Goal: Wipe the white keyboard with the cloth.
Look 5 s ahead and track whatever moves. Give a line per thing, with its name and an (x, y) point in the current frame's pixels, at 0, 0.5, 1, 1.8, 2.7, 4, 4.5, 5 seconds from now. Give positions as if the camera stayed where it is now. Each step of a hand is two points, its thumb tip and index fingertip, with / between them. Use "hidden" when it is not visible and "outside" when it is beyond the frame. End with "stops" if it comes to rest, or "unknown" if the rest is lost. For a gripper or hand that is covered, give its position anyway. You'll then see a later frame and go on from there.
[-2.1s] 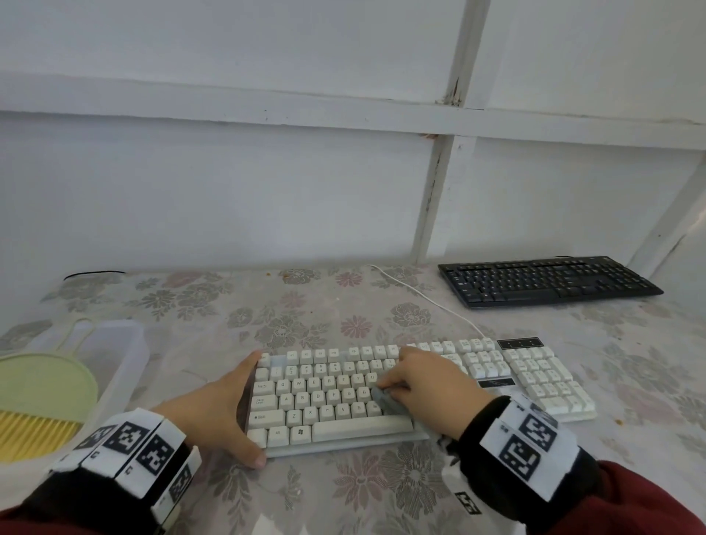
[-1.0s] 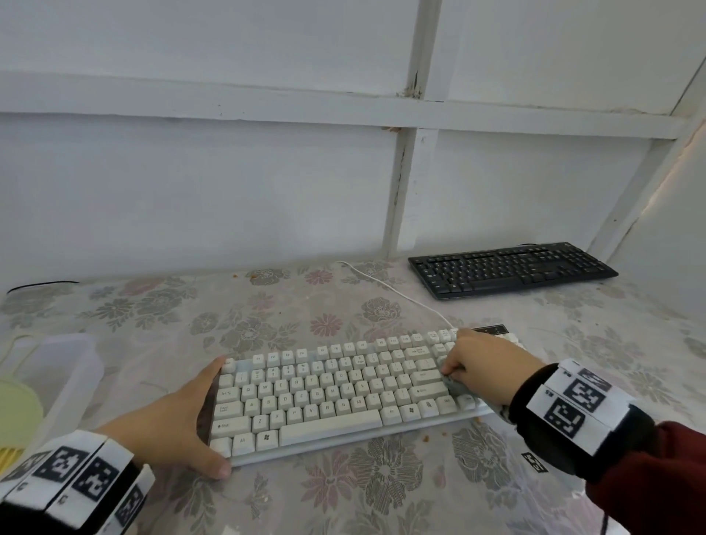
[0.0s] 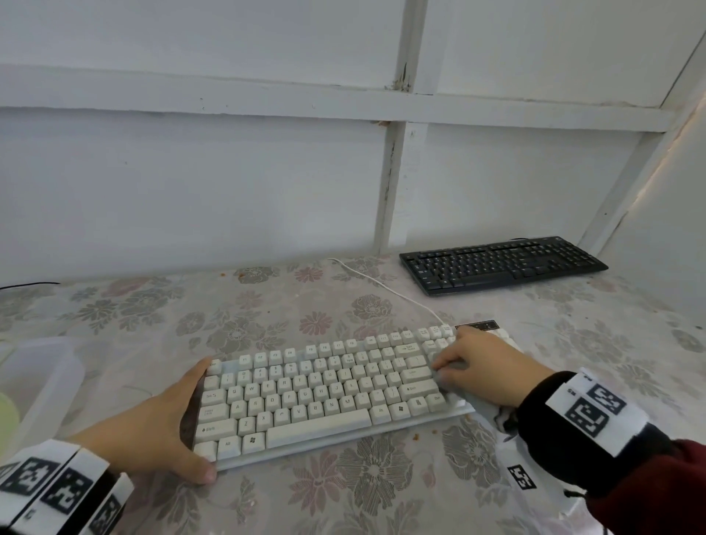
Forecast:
grey cloth: (450, 381) (486, 373) (505, 371) (546, 372) (206, 437) (226, 437) (355, 413) (383, 408)
right hand: (437, 367)/(432, 376) (477, 352)/(465, 357) (492, 351)/(483, 350) (534, 354)/(527, 357) (209, 418)/(195, 428) (229, 412)/(224, 426) (345, 389)/(330, 395) (379, 386)/(368, 411)

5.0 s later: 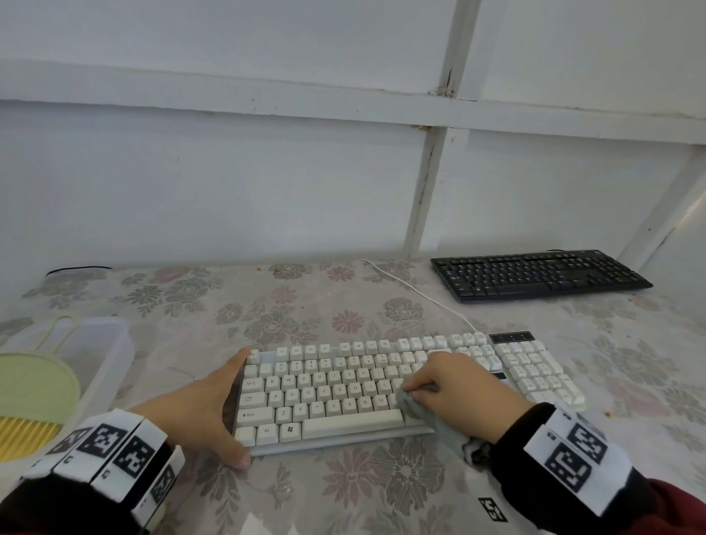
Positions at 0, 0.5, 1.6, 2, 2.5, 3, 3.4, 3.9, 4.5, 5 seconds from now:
grey cloth: (417, 409) (449, 398) (485, 404) (518, 397) (513, 397) (528, 403) (518, 377) (486, 401) (524, 400) (518, 398)
right hand: (413, 387)/(402, 411) (422, 365)/(405, 368) (482, 388)/(478, 397) (508, 383)/(515, 390) (503, 376)/(495, 384) (512, 384)/(504, 394) (510, 360)/(512, 373) (483, 388)/(477, 394) (509, 372)/(494, 381) (509, 381)/(501, 387)

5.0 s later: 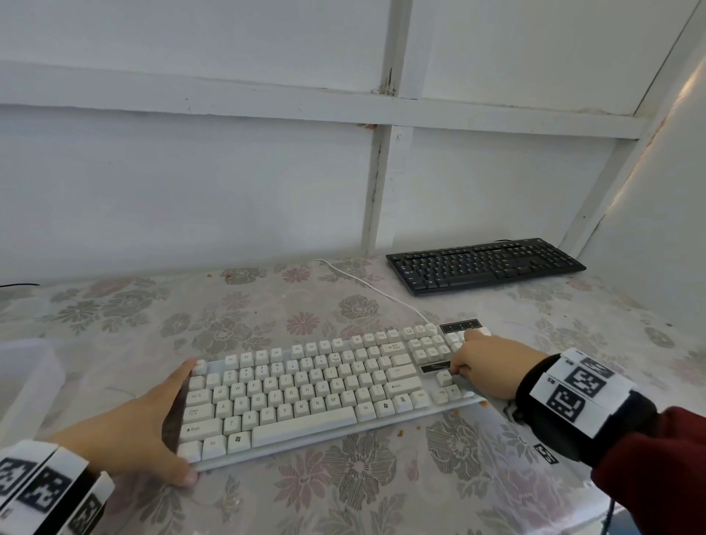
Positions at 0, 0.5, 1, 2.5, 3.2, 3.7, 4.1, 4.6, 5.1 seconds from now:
grey cloth: (466, 384) (508, 403) (530, 398) (231, 454) (207, 489) (220, 462) (265, 447) (235, 453) (206, 454)
left hand: (197, 489)/(198, 353) (196, 489)/(204, 354) (193, 494)/(203, 354) (186, 499)/(198, 352) (178, 489)/(188, 353) (179, 483)/(189, 357) (179, 484)/(192, 355) (186, 494)/(194, 352) (189, 481)/(190, 356)
right hand: (456, 368)/(450, 375) (470, 364)/(462, 366) (495, 359)/(482, 357) (206, 428)/(198, 430) (181, 456)/(190, 439) (216, 436)/(206, 440) (266, 432)/(245, 437) (195, 431)/(167, 411) (205, 442)/(202, 440)

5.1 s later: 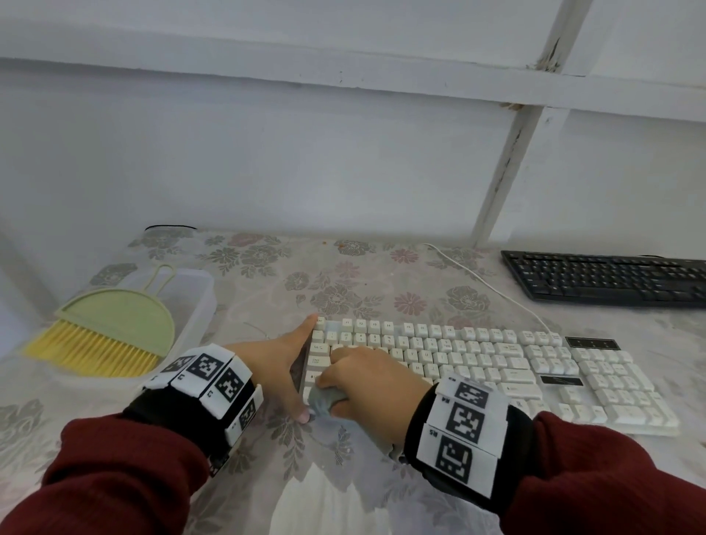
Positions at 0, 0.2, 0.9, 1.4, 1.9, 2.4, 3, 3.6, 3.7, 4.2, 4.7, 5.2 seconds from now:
grey cloth: (327, 400) (324, 405) (456, 401) (472, 414) (475, 409) (520, 414) (490, 411) (564, 420) (586, 418) (570, 419) (621, 413) (626, 420)
left hand: (307, 418)/(312, 311) (307, 419)/(313, 311) (309, 430)/(317, 313) (317, 429)/(320, 312) (312, 428)/(315, 313) (313, 429)/(315, 314) (313, 430)/(317, 313) (310, 427)/(315, 314) (311, 434)/(315, 314) (315, 430)/(319, 312) (313, 431)/(319, 312) (305, 429)/(321, 313)
right hand: (328, 389)/(322, 387) (339, 396)/(327, 399) (443, 376)/(413, 374) (471, 397)/(447, 394) (476, 394)/(456, 390) (526, 401)/(509, 397) (490, 395)/(471, 399) (555, 404)/(529, 395) (578, 400)/(559, 404) (570, 403)/(546, 410) (613, 398)/(589, 409) (608, 400)/(606, 408)

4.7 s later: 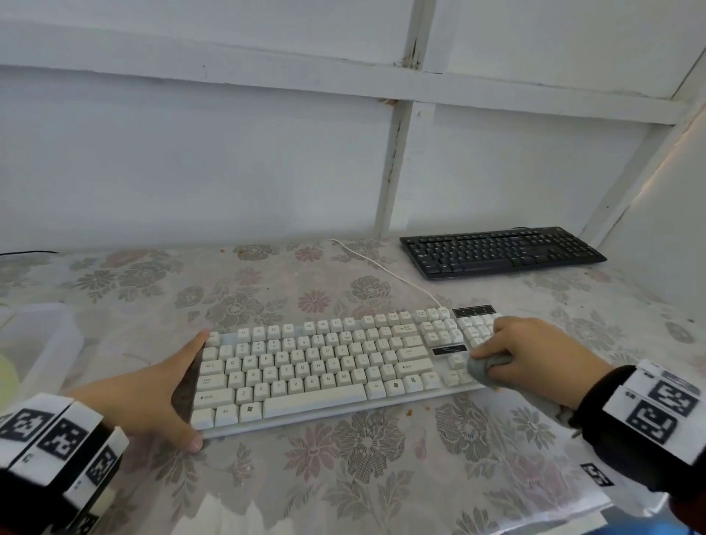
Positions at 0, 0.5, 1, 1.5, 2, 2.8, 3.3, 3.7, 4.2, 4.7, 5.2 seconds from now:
grey cloth: (491, 370) (499, 374) (490, 375) (507, 383) (515, 387) (544, 389) (511, 403) (539, 412) (554, 417) (525, 418) (561, 404)
left hand: (201, 460)/(212, 327) (198, 458)/(211, 328) (196, 461)/(213, 329) (200, 451)/(209, 327) (198, 452)/(211, 331) (193, 453)/(210, 332) (191, 452)/(206, 334) (191, 452)/(206, 335) (191, 450)/(205, 335) (188, 449)/(205, 337) (184, 447)/(201, 344)
right hand: (484, 358)/(468, 372) (484, 360)/(486, 366) (496, 357)/(491, 373) (493, 373)/(479, 374) (518, 376)/(517, 393) (536, 367)/(541, 384) (489, 380)/(512, 401) (500, 376)/(528, 399) (521, 375)/(547, 403) (489, 372)/(489, 363) (538, 357)/(539, 366)

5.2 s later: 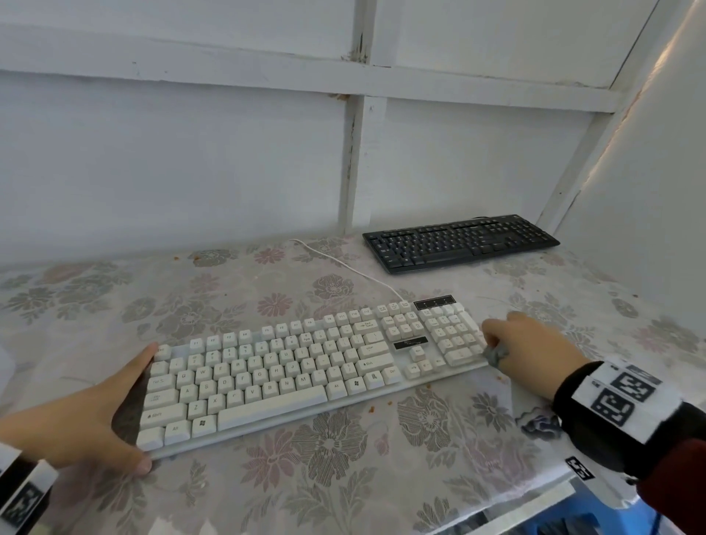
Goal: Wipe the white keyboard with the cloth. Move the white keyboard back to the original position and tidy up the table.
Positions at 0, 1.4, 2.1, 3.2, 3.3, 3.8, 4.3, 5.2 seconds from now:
grey cloth: (516, 386) (508, 343) (510, 334) outside outside outside outside outside
left hand: (139, 470)/(156, 358) (144, 467)/(157, 350) (151, 469)/(171, 349) outside outside outside outside outside
right hand: (494, 343)/(494, 352) (491, 326)/(476, 327) (473, 313)/(465, 301) outside outside outside outside (140, 375)/(179, 315)

